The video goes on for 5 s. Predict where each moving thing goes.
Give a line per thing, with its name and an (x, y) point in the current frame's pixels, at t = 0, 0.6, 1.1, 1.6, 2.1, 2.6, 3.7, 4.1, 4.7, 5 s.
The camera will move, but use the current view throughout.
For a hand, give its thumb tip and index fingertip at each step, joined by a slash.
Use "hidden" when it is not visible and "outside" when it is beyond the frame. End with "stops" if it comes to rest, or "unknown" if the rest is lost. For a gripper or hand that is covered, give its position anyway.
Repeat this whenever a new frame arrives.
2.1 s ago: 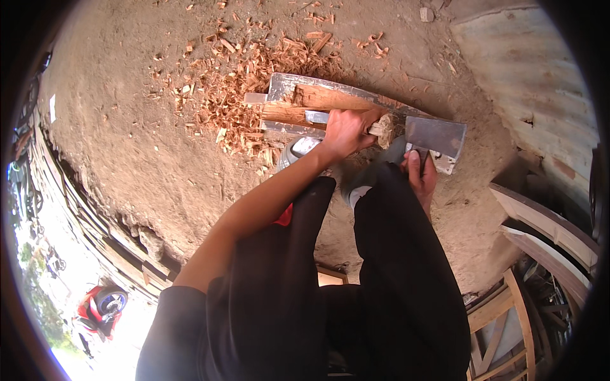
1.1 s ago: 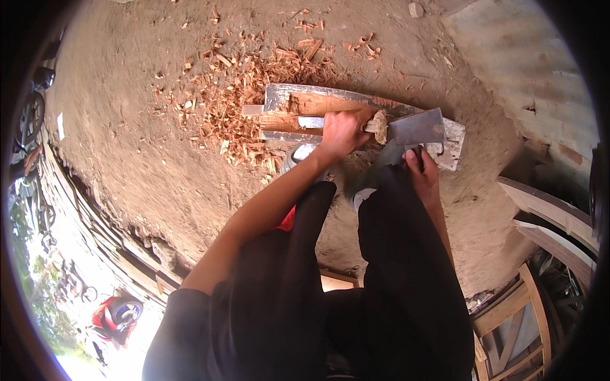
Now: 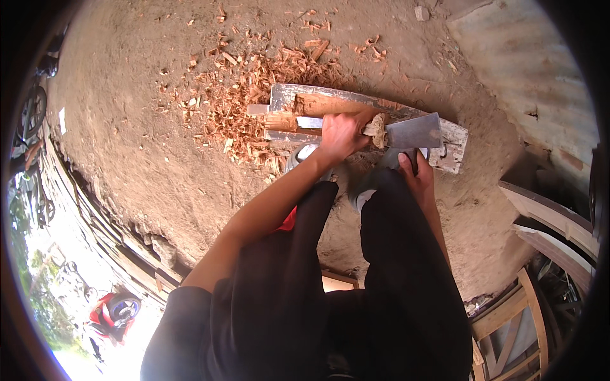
chisel with frayed wooden handle: (343, 127) (341, 126) (337, 123) (328, 119) (324, 125) (268, 125) (269, 121) (243, 121) (245, 120) (261, 122)
steel hatchet: (412, 140) (409, 139) (429, 142) (426, 135) (432, 151) (411, 143) (403, 139) stops
left hand: (368, 133)/(378, 109) (367, 132)/(377, 110) (360, 128)/(370, 106) (351, 121)/(354, 105) (345, 133)/(349, 114) (302, 120)/(294, 105) (290, 111)/(283, 111) (245, 97)/(253, 111) (259, 97)/(255, 119) (269, 103)/(269, 115)
right hand: (408, 153)/(406, 156) (400, 156)/(401, 158) (414, 151)/(410, 157) (414, 149)/(410, 158) (427, 165)/(417, 170) (398, 168)/(405, 164) outside/(409, 379) outside outside outside/(450, 373)

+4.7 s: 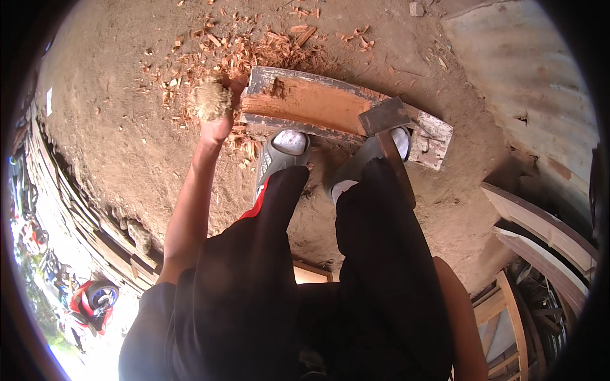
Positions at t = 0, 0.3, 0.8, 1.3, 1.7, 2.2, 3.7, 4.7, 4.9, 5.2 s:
chisel with frayed wooden handle: (221, 100) (238, 103) (246, 96) (229, 99) (239, 122) (194, 96) (194, 111) (285, 101) (257, 106) (231, 111)
steel hatchet: (384, 128) (384, 128) (384, 128) (384, 128) (385, 128) (391, 126) (389, 120) (384, 115) (389, 118) (391, 117)
left hand: (237, 78)/(231, 99) (248, 85)/(247, 97) (254, 72)/(250, 91) (249, 95)/(241, 100) (258, 116)/(258, 115) (217, 87)/(206, 76) (198, 92)/(205, 104) (294, 84)/(286, 103) (262, 93)/(259, 105) (246, 91)/(249, 106)
right hand: outside outside outside/(438, 377) (419, 138)/(416, 140) (384, 150)/(399, 149) (384, 154)/(395, 146) (381, 147)/(378, 134) (383, 141)/(371, 132) (388, 142)/(376, 134) (395, 141)/(375, 136)

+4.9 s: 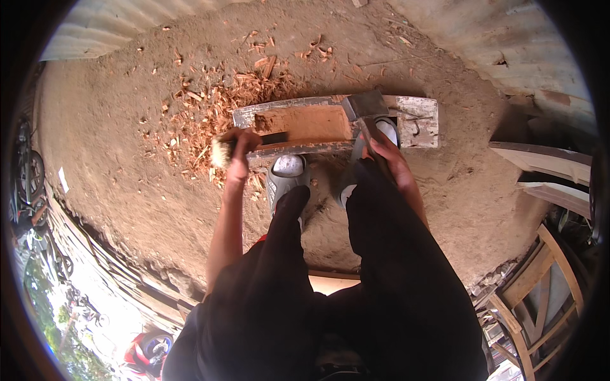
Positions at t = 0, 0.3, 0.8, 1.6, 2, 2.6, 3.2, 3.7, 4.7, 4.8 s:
chisel with frayed wooden handle: (247, 144) (226, 155) (223, 151) (257, 135) (282, 138) (318, 107) (361, 134) (366, 127) (369, 122) (370, 122)
steel hatchet: (366, 115) (367, 114) (368, 116) (369, 116) (367, 115) (381, 108) (446, 115) (498, 179) (433, 138) (442, 139)
left hand: (247, 131)/(248, 143) (232, 135)/(239, 146) (226, 134)/(231, 147) (256, 115)/(262, 130) (306, 118)/(301, 128) (337, 92)/(330, 101) (389, 132)/(374, 132) (389, 130)/(379, 123) (378, 123)/(374, 114) (378, 124)/(374, 115)
right hand: (374, 138)/(363, 134) (380, 135)/(362, 136) (378, 135)/(363, 134) (388, 133)/(364, 135) (387, 130)/(361, 134) (384, 138)/(378, 129) (425, 162)/(419, 134) (459, 212)/(468, 172) (415, 178)/(420, 156) (418, 178)/(424, 156)

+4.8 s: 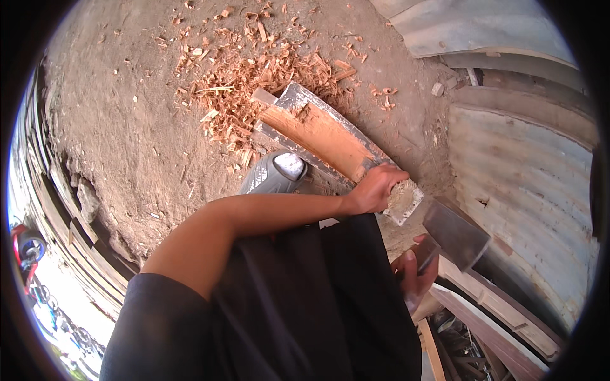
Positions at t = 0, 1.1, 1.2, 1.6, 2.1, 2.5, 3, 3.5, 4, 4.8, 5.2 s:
steel hatchet: (448, 241) (420, 229) (428, 230) (426, 228) (443, 228) (436, 226) (460, 253) (440, 234) (438, 230) (455, 247) (435, 231)
right hand: (407, 251)/(417, 238) (396, 246)/(403, 238) (400, 247)/(405, 239) (400, 247)/(405, 239) (411, 243)/(415, 236) (410, 243)/(410, 237) (420, 248)/(426, 241) (409, 239)/(411, 234) (413, 240)/(413, 235) (422, 246)/(423, 239) (401, 235)/(402, 230)

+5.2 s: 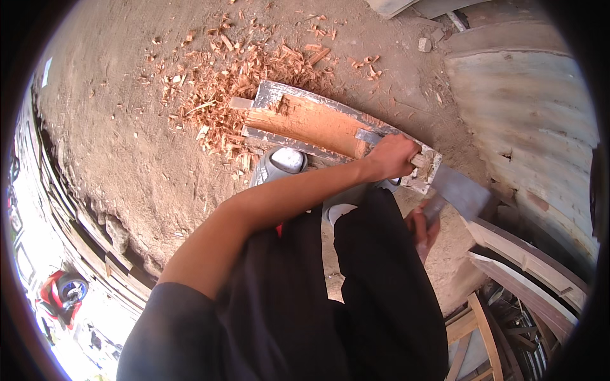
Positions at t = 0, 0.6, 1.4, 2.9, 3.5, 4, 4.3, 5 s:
steel hatchet: (455, 197) (471, 208) (452, 192) (452, 186) (462, 199) (453, 190) (448, 191) (456, 192)
right hand: (418, 208)/(420, 203) (442, 226)/(440, 218) (419, 214)/(424, 207) (429, 208)/(429, 203) (427, 207)/(428, 203) (430, 207)/(429, 202) (425, 208)/(427, 202) (433, 209)/(432, 204)

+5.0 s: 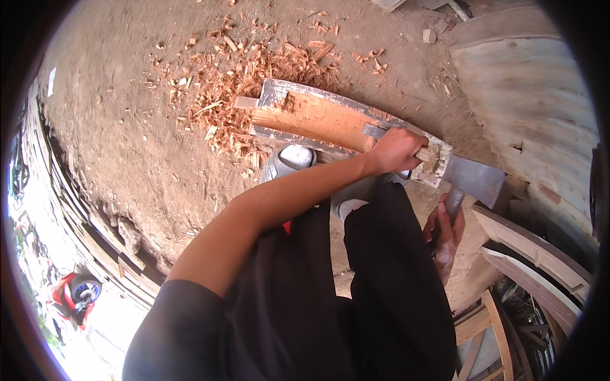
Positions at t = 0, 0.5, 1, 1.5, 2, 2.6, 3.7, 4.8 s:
chisel with frayed wooden handle: (400, 145) (401, 145) (400, 145) (398, 146) (398, 142) (398, 140) (398, 138) (387, 139)
steel hatchet: (467, 186) (484, 200) (457, 184) (457, 186) (471, 190) (456, 180) (468, 177) (454, 178)

